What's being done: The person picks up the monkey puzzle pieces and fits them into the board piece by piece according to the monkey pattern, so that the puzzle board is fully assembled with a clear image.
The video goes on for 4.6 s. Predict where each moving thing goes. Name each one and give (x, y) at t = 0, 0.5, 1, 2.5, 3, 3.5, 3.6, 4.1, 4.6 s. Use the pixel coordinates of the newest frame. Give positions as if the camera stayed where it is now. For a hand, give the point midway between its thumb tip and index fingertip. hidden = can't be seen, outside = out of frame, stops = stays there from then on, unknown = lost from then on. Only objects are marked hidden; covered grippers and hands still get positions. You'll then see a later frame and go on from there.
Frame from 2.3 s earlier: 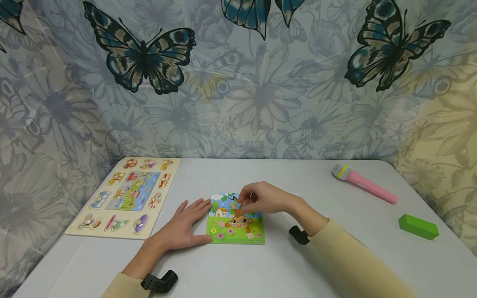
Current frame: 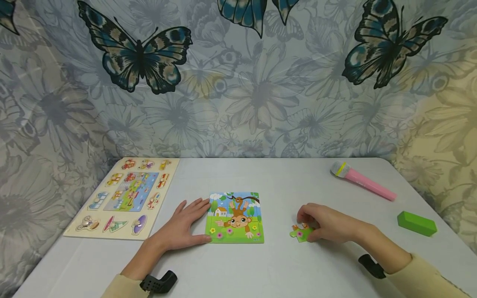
green puzzle piece with pink flower: (302, 233) (302, 232) (301, 232) (236, 227) stops
right hand: (309, 234) (306, 232) (306, 228) (241, 223) (236, 227) stops

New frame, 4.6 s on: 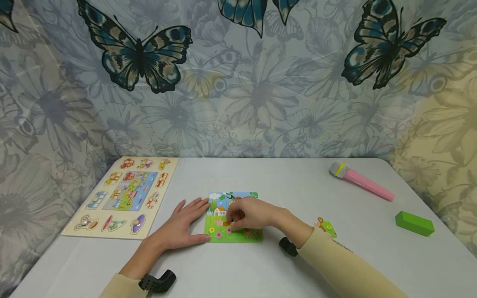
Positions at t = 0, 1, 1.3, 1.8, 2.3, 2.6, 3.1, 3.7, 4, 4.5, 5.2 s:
puzzle piece with monkey hand and yellow flower: (326, 228) (326, 228) (326, 228) (326, 228) (326, 228) (326, 228) (325, 229) (326, 228) (326, 228) (328, 227) (309, 220)
right hand: (237, 228) (266, 206) (284, 207) (304, 210) (319, 215) (325, 220) (327, 226) (328, 227) (328, 224) (330, 222) (315, 214)

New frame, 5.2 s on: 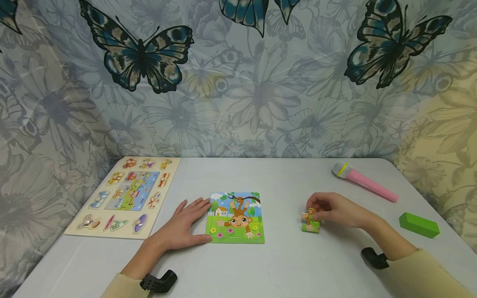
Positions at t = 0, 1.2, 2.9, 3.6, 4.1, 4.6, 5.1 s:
puzzle piece with monkey hand and yellow flower: (311, 221) (259, 222) (253, 228) stops
right hand: (317, 215) (267, 216) (256, 225) (256, 228) (260, 221) (278, 208) (304, 198)

